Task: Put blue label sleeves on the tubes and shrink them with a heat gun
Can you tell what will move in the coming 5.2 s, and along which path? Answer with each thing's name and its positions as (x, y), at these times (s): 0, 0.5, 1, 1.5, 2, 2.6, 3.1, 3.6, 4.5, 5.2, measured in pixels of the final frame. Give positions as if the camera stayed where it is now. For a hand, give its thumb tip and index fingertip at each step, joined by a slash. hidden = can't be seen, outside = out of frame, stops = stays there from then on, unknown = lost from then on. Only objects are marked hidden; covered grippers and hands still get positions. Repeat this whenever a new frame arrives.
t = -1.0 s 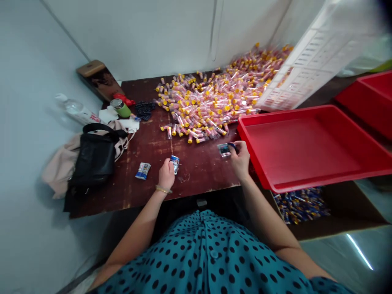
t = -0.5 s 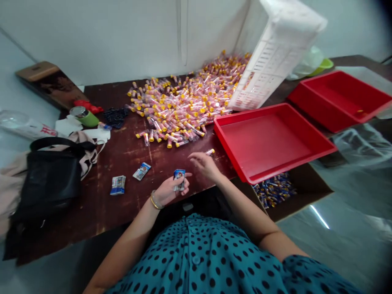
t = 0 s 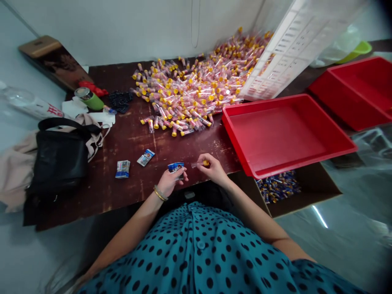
stack of blue label sleeves: (176, 169) (177, 169) (176, 173) (178, 173) (179, 174) (176, 167) (121, 187) (145, 183) (187, 174) (178, 175)
pink tube with yellow cap: (200, 164) (199, 167) (206, 155) (203, 156) (204, 175) (193, 169) (179, 169) (168, 169) (217, 169) (201, 165)
left hand: (186, 169)/(186, 170) (192, 172)/(189, 170) (190, 176)/(186, 179) (193, 177)/(188, 179) (190, 180)/(189, 180) (184, 177)/(185, 170) (126, 180)/(128, 176) (152, 178)/(154, 178) (196, 175)/(192, 175) (190, 176)/(185, 179)
right hand: (199, 166)/(199, 165) (190, 169)/(193, 171) (209, 154)/(209, 152) (209, 150)/(204, 147) (192, 173)/(192, 173) (183, 165)/(186, 166) (147, 161)/(144, 155) (155, 163)/(162, 165) (213, 164)/(211, 162) (197, 168)/(197, 169)

